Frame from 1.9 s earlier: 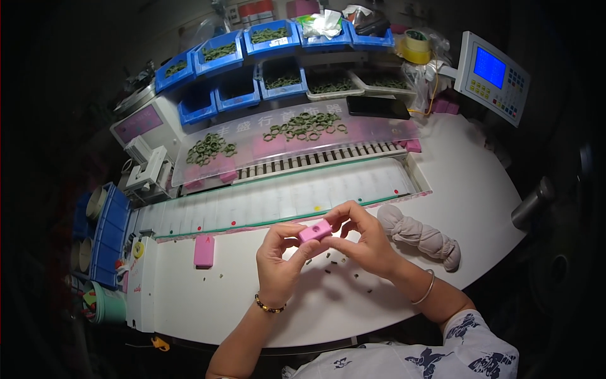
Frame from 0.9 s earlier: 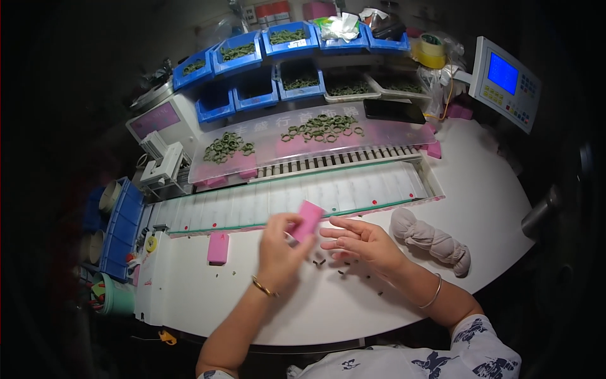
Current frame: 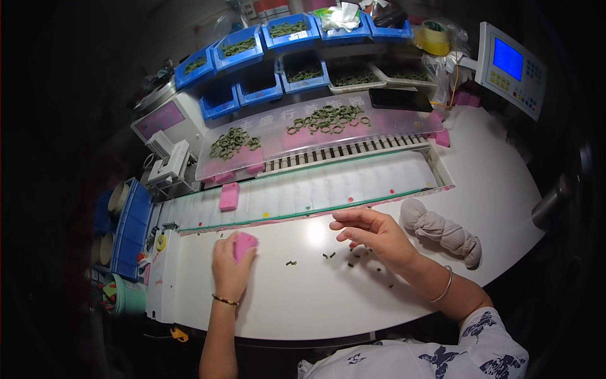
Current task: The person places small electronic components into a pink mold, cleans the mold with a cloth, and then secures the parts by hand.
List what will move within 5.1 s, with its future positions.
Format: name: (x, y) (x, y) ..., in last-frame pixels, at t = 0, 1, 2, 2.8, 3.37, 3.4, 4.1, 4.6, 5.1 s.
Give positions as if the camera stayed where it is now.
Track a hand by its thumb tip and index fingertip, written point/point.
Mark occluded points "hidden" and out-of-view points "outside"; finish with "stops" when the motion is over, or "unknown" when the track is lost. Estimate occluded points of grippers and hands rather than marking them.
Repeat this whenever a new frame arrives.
pink rubber mold with red mark: (244, 246) (348, 216) (330, 258) (338, 267) (324, 274) (318, 278) (359, 236) (337, 250) (306, 265)
green wax ring: hidden (357, 214) (327, 249) (342, 225) (339, 239) (340, 248) hidden hidden hidden
left hand: (252, 250)/(235, 233) (350, 232)/(334, 206) (320, 217)/(331, 233) (341, 229)/(348, 231) (337, 242)/(336, 245) (337, 253)/(335, 256) (357, 196)/(369, 203) (314, 217)/(347, 228) (287, 220)/(326, 231)
right hand: (348, 229)/(336, 214) (358, 218)/(355, 190) (337, 258)/(334, 226) (355, 242)/(357, 240) (360, 221)/(360, 211) (363, 218)/(362, 208) (363, 261)/(360, 241) (349, 276)/(333, 268) (410, 243)/(400, 217)

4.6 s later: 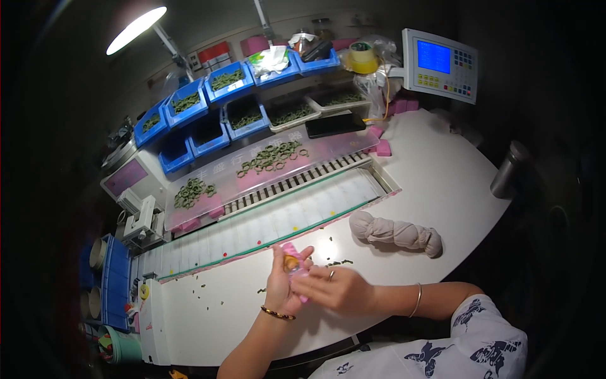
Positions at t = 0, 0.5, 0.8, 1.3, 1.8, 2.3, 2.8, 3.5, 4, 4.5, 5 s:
pink rubber mold with red mark: (296, 269) (262, 297) (264, 306) (253, 304) (252, 273) (263, 245) (288, 225) (228, 231) (226, 213) stops
twisted gray cloth bundle: (396, 233) (396, 233) (392, 236) (320, 297) (335, 280) (408, 228) (405, 234) stops
left hand: (274, 246)/(306, 250) (250, 253)/(287, 256) (253, 258)/(289, 254) (248, 264)/(278, 252) (246, 257)/(277, 242) (258, 237)/(283, 237) (293, 248)/(294, 238) (243, 243)/(229, 238) (263, 232)/(245, 216) (351, 173)/(340, 158) (350, 158)/(341, 150)
right hand: (316, 291)/(298, 286) (366, 250)/(348, 229) (388, 244)/(364, 221) (316, 304)/(279, 301) (324, 294)/(291, 283) (394, 233)/(374, 214) (310, 252)/(315, 240) (349, 234)/(340, 216) (404, 177)/(411, 158) (383, 135)/(377, 138) (370, 137)/(366, 139)

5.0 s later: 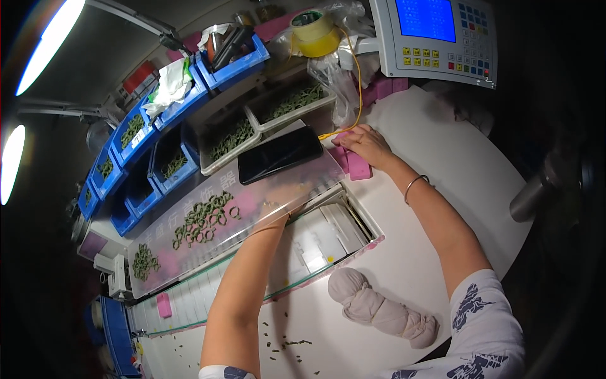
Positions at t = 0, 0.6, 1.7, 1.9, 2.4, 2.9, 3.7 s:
pink rubber mold: (359, 167) (359, 167) (359, 167) (359, 167) (359, 167) (378, 182) (365, 305)
pink rubber mold: (345, 140) (361, 140) (383, 148) (384, 147) (375, 148) (366, 149) (350, 252)
pink rubber mold: hidden (332, 157) (332, 157) (332, 157) (346, 145) (338, 174) (290, 339)
pink rubber mold: hidden hidden (344, 147) (344, 147) (344, 147) (347, 186) (330, 296)
left hand: (315, 181)/(305, 167) (318, 177)/(307, 161) (335, 177)/(325, 166) (333, 177)/(325, 163) (322, 170)/(320, 155) (352, 188)/(340, 179) (348, 303)/(328, 263)
right hand: (343, 141)/(339, 143) (365, 147)/(369, 136) (390, 152)/(394, 145) (384, 152)/(394, 142) (366, 135)/(362, 128) (355, 150)/(367, 137) (344, 247)/(352, 226)

